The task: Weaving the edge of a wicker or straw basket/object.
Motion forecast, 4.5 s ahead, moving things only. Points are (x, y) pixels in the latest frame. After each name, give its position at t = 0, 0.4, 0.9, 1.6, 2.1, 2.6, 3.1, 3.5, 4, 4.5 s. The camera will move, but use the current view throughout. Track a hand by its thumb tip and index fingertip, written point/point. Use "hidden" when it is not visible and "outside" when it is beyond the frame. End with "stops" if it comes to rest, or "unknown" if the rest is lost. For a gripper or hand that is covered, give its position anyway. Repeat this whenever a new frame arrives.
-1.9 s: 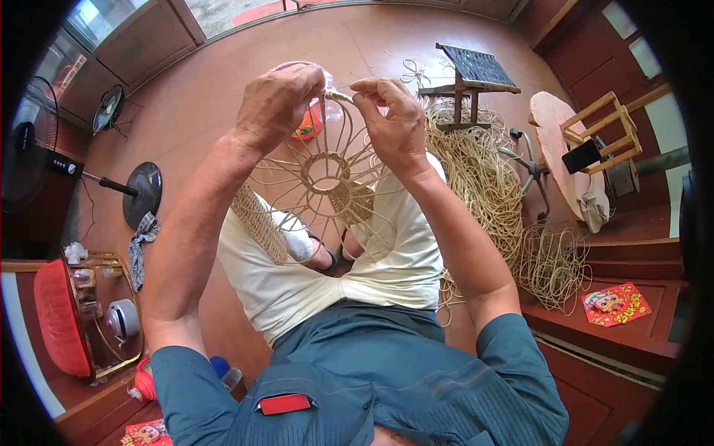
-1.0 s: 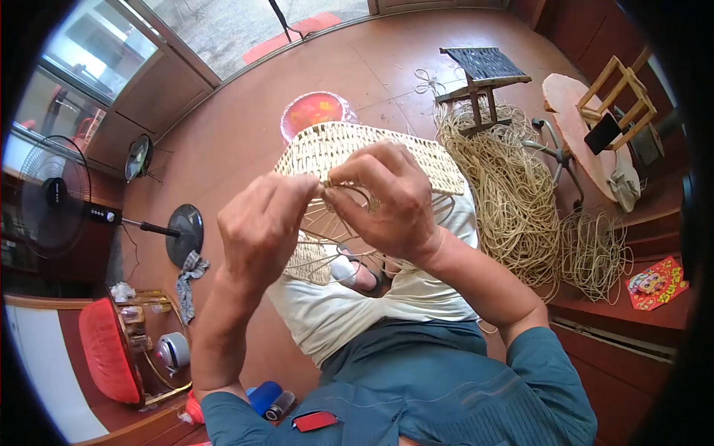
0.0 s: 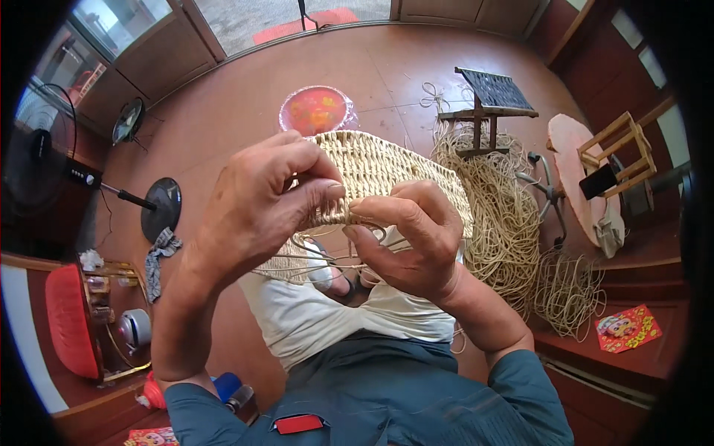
woven straw basket with wire frame: (366, 190) (354, 194) (357, 193) (365, 188) (355, 189) (336, 194) (342, 194) stops
twisted straw cord strand: hidden (331, 185) (325, 167) (332, 162) (337, 158) (332, 157) (338, 159) hidden hidden hidden
left hand: (332, 186)/(327, 182) (328, 175)/(319, 163) (320, 227)/(335, 200) (323, 217)/(344, 198) (316, 209)/(315, 182) (343, 232)/(344, 204) (340, 208)/(334, 180) (336, 210)/(343, 184) (329, 201)/(329, 174) (327, 189)/(329, 167)
right hand: (357, 223)/(358, 209) (361, 224)/(359, 208) (359, 224)/(359, 209) (359, 224)/(363, 213) (365, 214)/(361, 198) (362, 212)/(358, 194) (361, 212)/(359, 196) (360, 199)/(359, 181) (355, 194)/(353, 178) (351, 182)/(352, 167)

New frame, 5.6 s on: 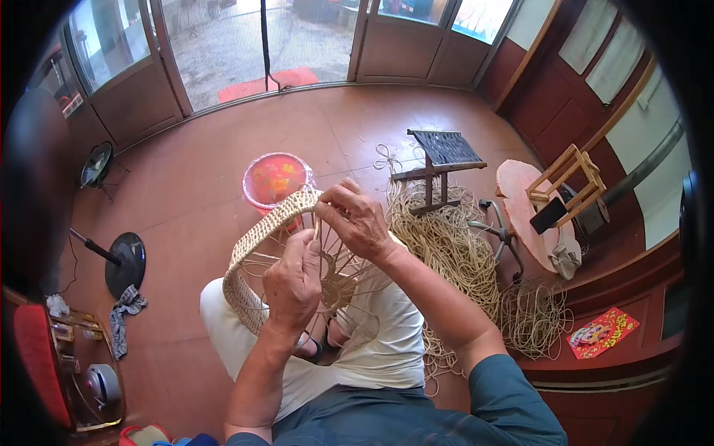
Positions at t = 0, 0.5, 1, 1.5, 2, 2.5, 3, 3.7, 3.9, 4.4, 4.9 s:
woven straw basket with wire frame: (318, 268) (322, 273) (318, 268) (315, 271) (303, 268) stops
twisted straw cord strand: (317, 229) (315, 238) (311, 242) (306, 242) (300, 243) (305, 252) (312, 262) (314, 283) (317, 286) (322, 298) (269, 330)
left hand: (317, 246)/(316, 236) (310, 265)/(312, 247) (307, 281)/(311, 264) (304, 284)/(305, 271) (299, 276)/(300, 272) (304, 280)/(303, 279) (317, 288)/(312, 288) (320, 299)/(317, 296) (321, 301)/(318, 298) (325, 316)/(324, 314) (218, 386)/(223, 392)
right hand: (319, 210)/(321, 208) (320, 208)/(324, 204) (318, 204)/(323, 201) (305, 201)/(311, 197) (298, 190)/(305, 187) (304, 196)/(311, 192) (326, 216)/(326, 205) (322, 277)/(318, 267) (327, 275)/(322, 264) (321, 278)/(319, 267) (316, 273)/(318, 266)

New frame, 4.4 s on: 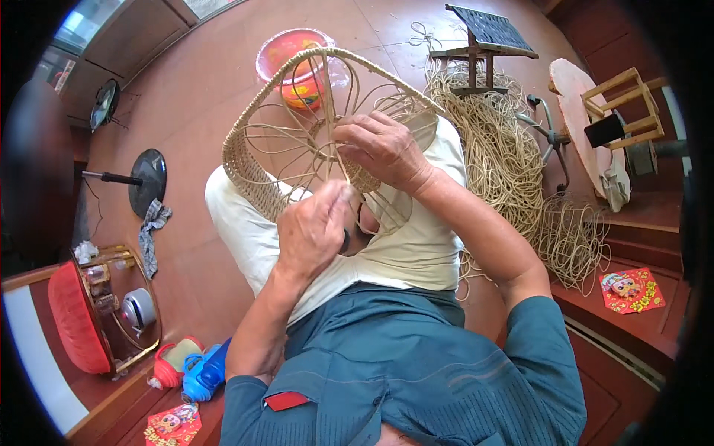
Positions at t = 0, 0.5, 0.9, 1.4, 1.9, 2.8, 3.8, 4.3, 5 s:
twisted straw cord strand: (344, 173) (257, 211) (169, 158) (329, 152) (330, 169) (349, 168) (211, 162) (318, 173) (307, 168)
left hand: (347, 195)/(346, 193) (186, 294)/(200, 301) (103, 341)/(149, 363) (325, 175)/(332, 154) (326, 173)/(337, 192) (311, 173)/(337, 169) (108, 221)/(128, 247) (297, 169)/(317, 154) (297, 175)/(310, 196)

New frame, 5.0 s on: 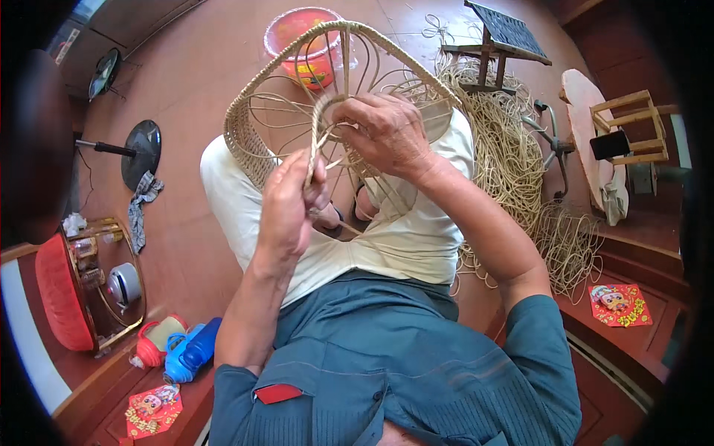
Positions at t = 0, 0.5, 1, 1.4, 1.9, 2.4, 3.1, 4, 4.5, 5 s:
woven straw basket with wire frame: (332, 116) (332, 118) (338, 110) (342, 111) (341, 117) (341, 121) (340, 121) (357, 91) (368, 95) (376, 97)
twisted straw cord strand: (314, 145) (181, 125) (333, 119) (331, 88) (335, 58) (336, 59) (336, 58) (331, 119) (344, 100) (358, 106)
left hand: (303, 152)/(315, 175) (25, 171)/(40, 176) (320, 124)/(324, 109) (321, 81)/(311, 79) (328, 27)/(318, 23) (333, 22)/(325, 21) (335, 23)/(325, 20) (310, 119)/(303, 102) (324, 100)/(321, 93) (344, 92)/(330, 85)
right hand: (341, 130)/(345, 120) (334, 125)/(338, 120) (337, 127)/(340, 118) (340, 128)/(350, 119) (346, 126)/(354, 121) (399, 79)/(398, 70) (392, 36)/(389, 27) (344, 131)/(365, 122) (359, 141)/(381, 127) (370, 145)/(377, 124)

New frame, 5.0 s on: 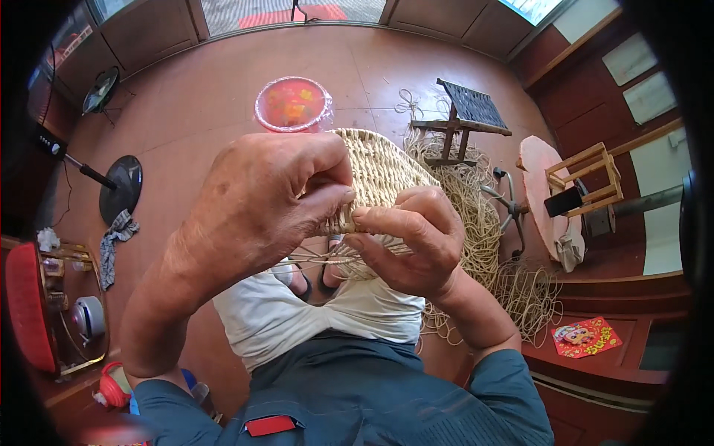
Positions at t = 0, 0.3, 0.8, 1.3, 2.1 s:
twisted straw cord strand: (349, 203) (340, 195) (323, 156) (332, 162) (308, 158)
left hand: (339, 190)/(329, 183) (323, 169)/(321, 158) (309, 229)/(335, 203) (307, 228)/(347, 205) (309, 230)/(327, 216)

